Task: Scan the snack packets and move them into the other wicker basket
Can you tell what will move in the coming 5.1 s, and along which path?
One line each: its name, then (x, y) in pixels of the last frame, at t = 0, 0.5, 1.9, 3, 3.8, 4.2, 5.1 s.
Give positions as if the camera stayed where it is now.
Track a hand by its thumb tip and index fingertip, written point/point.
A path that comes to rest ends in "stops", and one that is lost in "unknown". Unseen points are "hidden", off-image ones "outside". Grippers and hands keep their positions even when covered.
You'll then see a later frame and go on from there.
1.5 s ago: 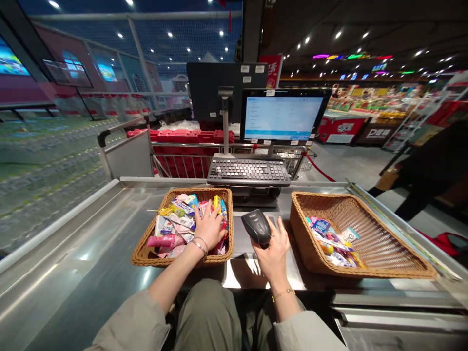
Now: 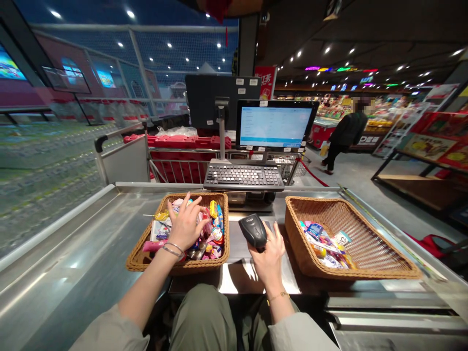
left hand: (206, 218)/(205, 214) (198, 220)/(196, 217) (189, 222)/(191, 217) (191, 225)/(191, 215) (183, 227)/(186, 222) (188, 225)/(188, 220) (188, 227)/(192, 220)

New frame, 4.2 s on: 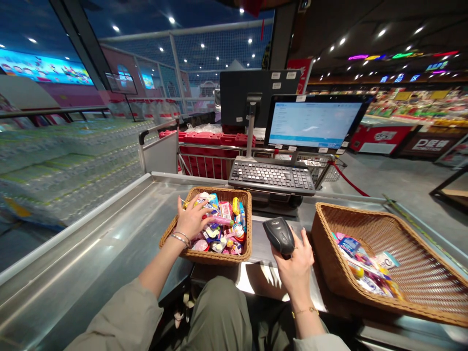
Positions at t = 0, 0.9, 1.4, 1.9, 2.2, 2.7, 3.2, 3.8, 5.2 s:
black handheld barcode scanner: (279, 236) (280, 237) (283, 236) (287, 237) (285, 237) (285, 237) (285, 237) (291, 237) (405, 259)
pink candy tube with green tip: (220, 221) (218, 218) (242, 209) (253, 206) (254, 206) (255, 206) (255, 205) (259, 204) (321, 213)
left hand: (213, 217)/(213, 212) (213, 218)/(217, 213) (231, 210)/(238, 203) (244, 207)/(250, 201) (244, 206)/(250, 200) (245, 205)/(252, 199) (245, 205)/(251, 199) (248, 203)/(256, 197) (324, 209)/(331, 205)
right hand: (276, 244)/(282, 232) (276, 244)/(283, 232) (279, 246)/(287, 232) (283, 247)/(292, 232) (283, 247)/(292, 232) (284, 248)/(292, 232) (283, 249)/(291, 233) (287, 247)/(299, 232) (372, 256)/(419, 265)

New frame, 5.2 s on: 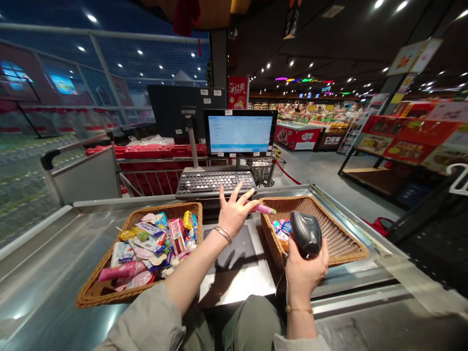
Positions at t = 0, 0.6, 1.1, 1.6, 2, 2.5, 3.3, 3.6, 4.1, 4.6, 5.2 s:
black handheld barcode scanner: (306, 232) (332, 236) (278, 228) (229, 230) (218, 237) stops
pink candy tube with green tip: (263, 209) (288, 238) stops
flat pink and red snack packet: (177, 236) (177, 236) (177, 236) (177, 236) (177, 236) (177, 236) (176, 244) (176, 243) (175, 238) (161, 242) (161, 245)
left hand: (254, 207)/(259, 203) (275, 225)/(279, 207) (221, 242)/(220, 222) (169, 246)/(170, 227) (171, 244)/(174, 224) (174, 230)/(181, 220) (174, 232)/(177, 228) (175, 232)/(175, 231) (173, 225)/(170, 226) (154, 237)/(147, 244) (151, 246)/(152, 246)
right hand: (287, 237)/(314, 233) (312, 234)/(332, 241) (265, 237)/(287, 227) (222, 240)/(231, 230) (214, 248)/(220, 241) stops

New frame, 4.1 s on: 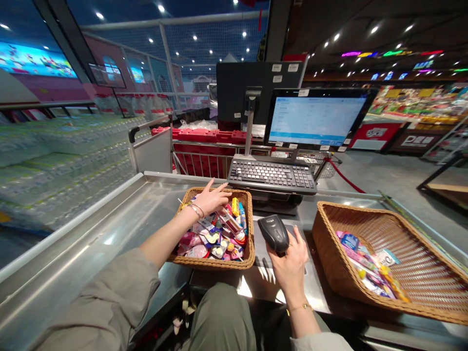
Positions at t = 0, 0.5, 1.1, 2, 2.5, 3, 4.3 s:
flat pink and red snack packet: (230, 221) (219, 222) (217, 224) (216, 225) (223, 219) (233, 209) (267, 201)
left hand: (226, 208)/(223, 208) (211, 215)/(204, 219) (208, 223)/(208, 223) (207, 232)/(203, 222) (211, 223)/(209, 214) (221, 212)/(220, 204) (249, 201)/(252, 195)
right hand: (269, 243)/(276, 235) (270, 244)/(277, 234) (270, 244)/(277, 234) (272, 246)/(279, 236) (275, 246)/(282, 235) (278, 246)/(285, 235) (281, 242)/(286, 236)

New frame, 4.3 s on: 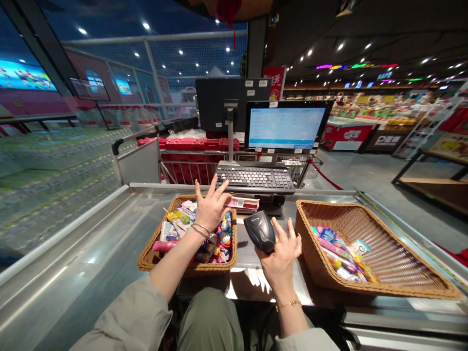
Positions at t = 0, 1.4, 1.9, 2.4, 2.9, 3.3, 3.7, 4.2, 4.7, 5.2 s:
black handheld barcode scanner: (260, 230) (259, 230) (261, 230) (274, 230) (298, 232) (333, 238) (368, 246) (411, 260) (362, 239) (273, 223)
flat pink and red snack packet: (244, 203) (245, 203) (246, 203) (253, 203) (269, 204) (283, 206) (308, 210) (342, 225) (337, 236) (332, 248)
left hand: (229, 205)/(231, 199) (231, 205)/(233, 199) (233, 205)/(234, 198) (240, 206)/(241, 198) (257, 209)/(257, 198) (273, 208)/(274, 198) (299, 207)/(302, 199) (339, 220)/(351, 206) (295, 228)/(294, 207) (231, 221)/(230, 204)
right hand: (259, 241)/(263, 234) (258, 239)/(263, 232) (259, 240)/(264, 233) (272, 240)/(277, 232) (290, 240)/(298, 237) (318, 238)/(355, 237) (347, 242)/(389, 254) (381, 252)/(408, 270) (339, 239)/(368, 242) (269, 232)/(274, 225)

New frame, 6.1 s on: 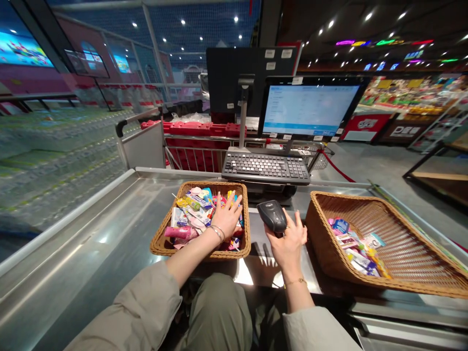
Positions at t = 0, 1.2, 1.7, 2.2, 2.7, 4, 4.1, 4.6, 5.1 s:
blue candy stick: hidden (232, 210) (226, 211) (226, 214) (229, 216) (242, 193) (245, 193) (257, 192) (262, 192)
left hand: (242, 226)/(245, 207) (230, 214)/(233, 212) (211, 211)/(214, 210) (208, 213)/(209, 214) (222, 220)/(224, 210) (229, 201)/(230, 196) (232, 201)/(234, 196) (245, 200)/(245, 195) (251, 200)/(250, 195)
right hand: (269, 226)/(272, 220) (267, 226)/(272, 219) (267, 227)/(273, 219) (269, 228)/(274, 220) (270, 228)/(275, 221) (273, 230)/(278, 222) (275, 231)/(279, 223) (273, 233)/(278, 226) (272, 234)/(278, 228)

